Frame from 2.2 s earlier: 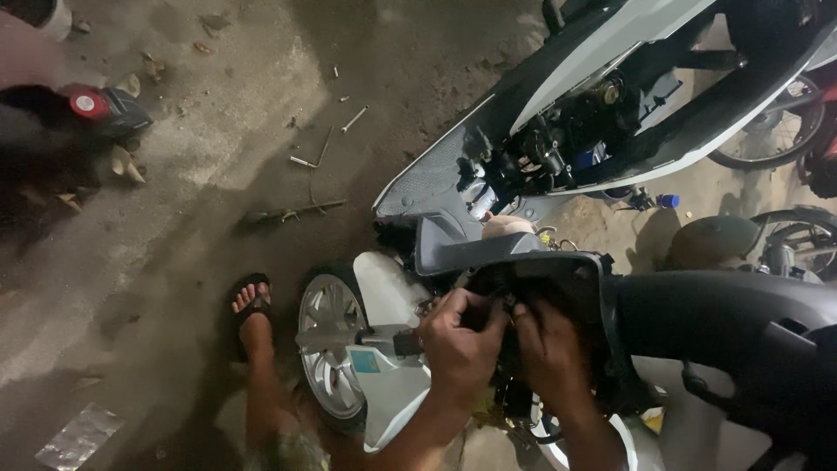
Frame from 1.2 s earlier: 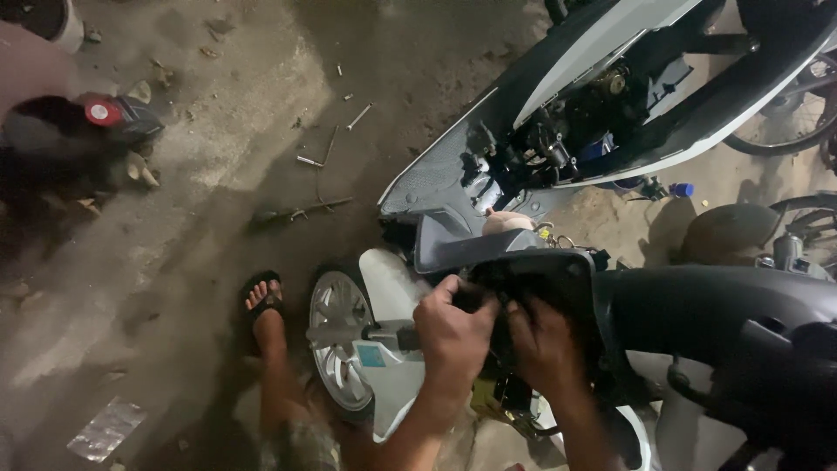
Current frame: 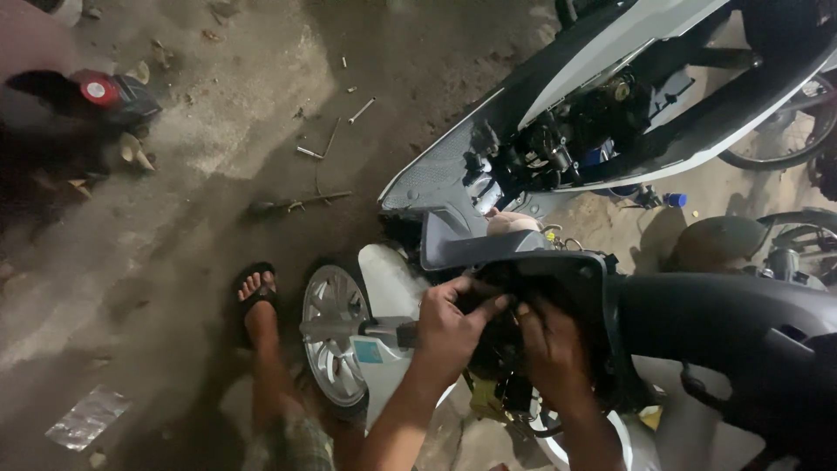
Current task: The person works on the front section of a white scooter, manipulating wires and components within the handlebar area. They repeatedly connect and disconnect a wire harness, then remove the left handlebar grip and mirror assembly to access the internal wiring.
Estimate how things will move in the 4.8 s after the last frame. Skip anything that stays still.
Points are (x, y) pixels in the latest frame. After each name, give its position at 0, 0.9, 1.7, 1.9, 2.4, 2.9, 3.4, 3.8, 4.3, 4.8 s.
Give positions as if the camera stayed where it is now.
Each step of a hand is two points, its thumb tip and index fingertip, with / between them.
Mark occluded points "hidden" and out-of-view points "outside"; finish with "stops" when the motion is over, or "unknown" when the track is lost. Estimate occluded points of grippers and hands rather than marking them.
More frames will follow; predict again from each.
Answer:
scooter handlebar assembly: (745, 347) (745, 347) (745, 347) (745, 347) (745, 347) outside outside outside outside outside
left hand: (502, 298)/(497, 294) (507, 302)/(505, 295) (499, 302)/(491, 285) (497, 295)/(492, 284) (483, 288)/(487, 286) (477, 289)/(476, 285) (467, 281)/(463, 283) (456, 287)/(453, 286) (454, 287)/(451, 287) (466, 281)/(464, 285)
right hand: (524, 308)/(513, 303) (519, 309)/(511, 302) (499, 306)/(509, 291) (498, 294)/(496, 274) (514, 438)/(534, 415) outside outside/(792, 443) (631, 433)/(722, 306) (621, 456)/(651, 317) (659, 451)/(683, 324)

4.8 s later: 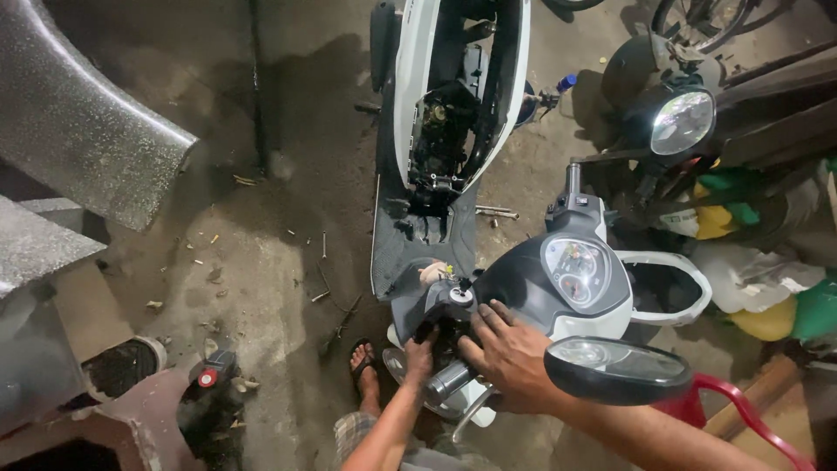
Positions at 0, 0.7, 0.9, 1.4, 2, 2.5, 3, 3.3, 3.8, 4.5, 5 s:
scooter handlebar assembly: (560, 290) (563, 290) (563, 289) (562, 289) (564, 287) (572, 288) (571, 288) (582, 291) (604, 302) (617, 306) (612, 305)
right hand: (492, 398)/(466, 336) (489, 394)/(467, 340) (489, 391)/(467, 337) (487, 392)/(465, 334) (493, 391)/(466, 332) (494, 383)/(470, 331) (487, 388)/(463, 333) (494, 392)/(465, 331) (498, 401)/(479, 338) (510, 408)/(480, 337) (503, 408)/(478, 343)

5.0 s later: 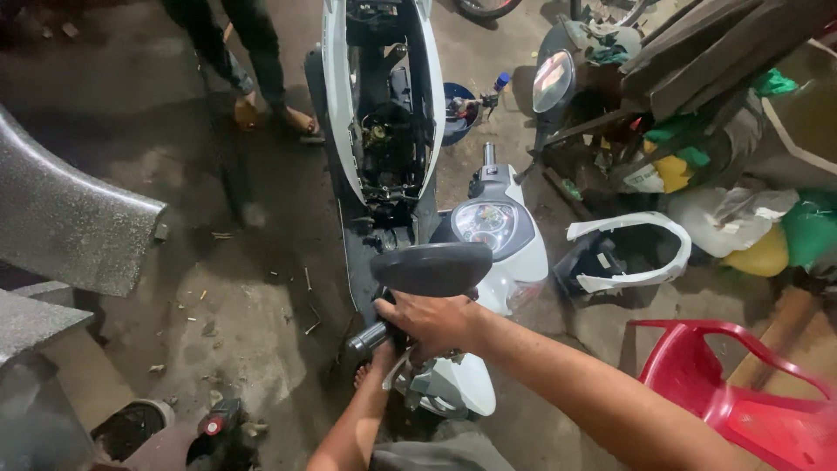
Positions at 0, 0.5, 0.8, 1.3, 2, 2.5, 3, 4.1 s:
left hand: (390, 313)/(408, 306) (389, 311)/(406, 302) (389, 313)/(404, 302) (389, 309)/(405, 297) (386, 307)/(404, 296) (388, 311)/(405, 298) (390, 309)/(407, 297) (418, 333)/(410, 324)

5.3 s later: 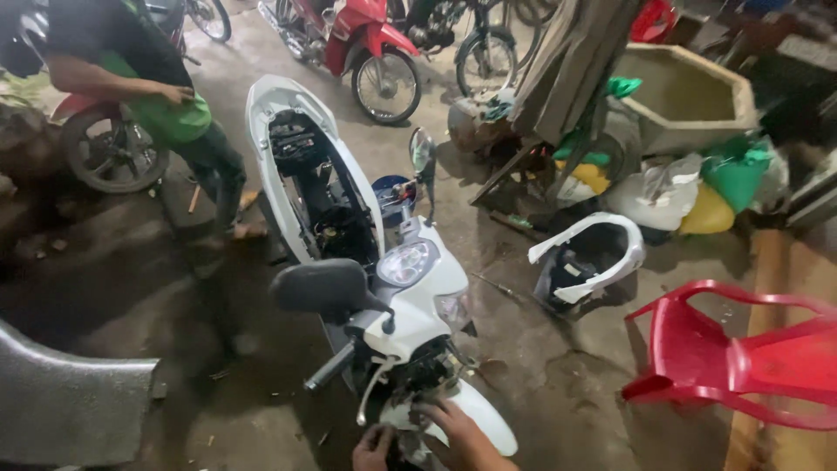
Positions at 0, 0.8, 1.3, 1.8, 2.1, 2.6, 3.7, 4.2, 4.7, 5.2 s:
small black electrical part with white connector: (421, 416) outside outside outside outside outside (389, 446) (390, 406) (400, 408) (402, 414)
left hand: (387, 423)/(392, 422) outside outside outside outside outside (388, 367)/(399, 370) (398, 369)/(409, 378) (418, 359)/(431, 361) (391, 383)/(399, 377)
right hand: (425, 441)/(420, 406) outside outside outside outside outside (399, 442)/(396, 442) (395, 408)/(391, 411) (409, 407)/(403, 408) (410, 404)/(404, 405)

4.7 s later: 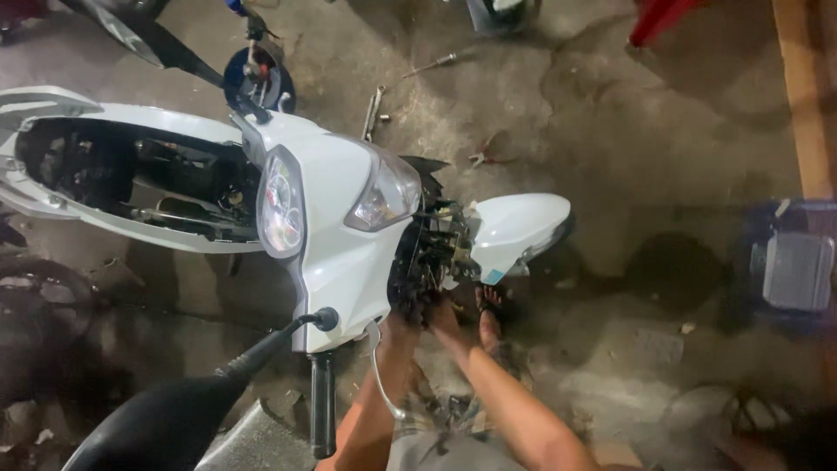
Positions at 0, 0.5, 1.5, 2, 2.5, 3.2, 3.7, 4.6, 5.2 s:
small black electrical part with white connector: (426, 307) (428, 318) (425, 290) (424, 278) (421, 275) (421, 280) (420, 286) (417, 303) (415, 300)
left hand: (385, 282)/(401, 267) (397, 302)/(401, 287) (386, 281)/(397, 270) (396, 262)/(401, 254) (420, 276)/(423, 272) (403, 280)/(414, 276) (411, 290)/(407, 288) (392, 306)/(394, 298) (396, 299)/(402, 293)
right hand: (432, 301)/(429, 303) (428, 304)/(424, 308) (426, 282)/(425, 281) (425, 266)/(425, 269) (419, 272)/(423, 272) (419, 275)/(419, 274) (420, 277)/(419, 277) (413, 293)/(414, 287) (410, 295)/(411, 288)

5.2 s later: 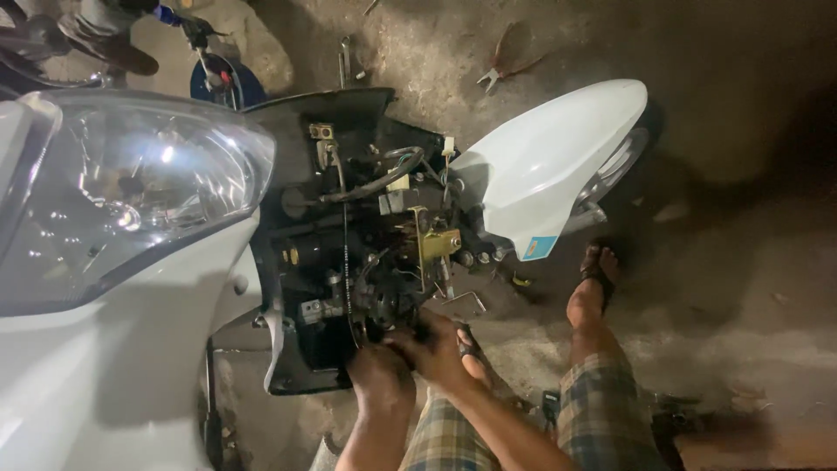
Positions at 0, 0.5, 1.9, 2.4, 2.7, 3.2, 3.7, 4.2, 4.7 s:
small black electrical part with white connector: (403, 338) (411, 335) (412, 333) (404, 335) (407, 340) (409, 352) (419, 351) (405, 352) (427, 363)
left hand: (371, 330)/(381, 318) (369, 334)/(378, 323) (368, 317)/(385, 300) (361, 320)/(370, 302) (370, 328)/(380, 323) (375, 356)/(383, 349) (374, 344)/(384, 334) (390, 353)/(393, 341) (382, 346)/(389, 330)
right hand: (392, 336)/(393, 320) (395, 336)/(397, 319) (398, 330)/(404, 319) (392, 337)/(396, 308) (395, 341)/(398, 318) (401, 351)/(408, 343) (408, 347)/(411, 330) (395, 352)/(397, 338) (421, 364)/(419, 357)

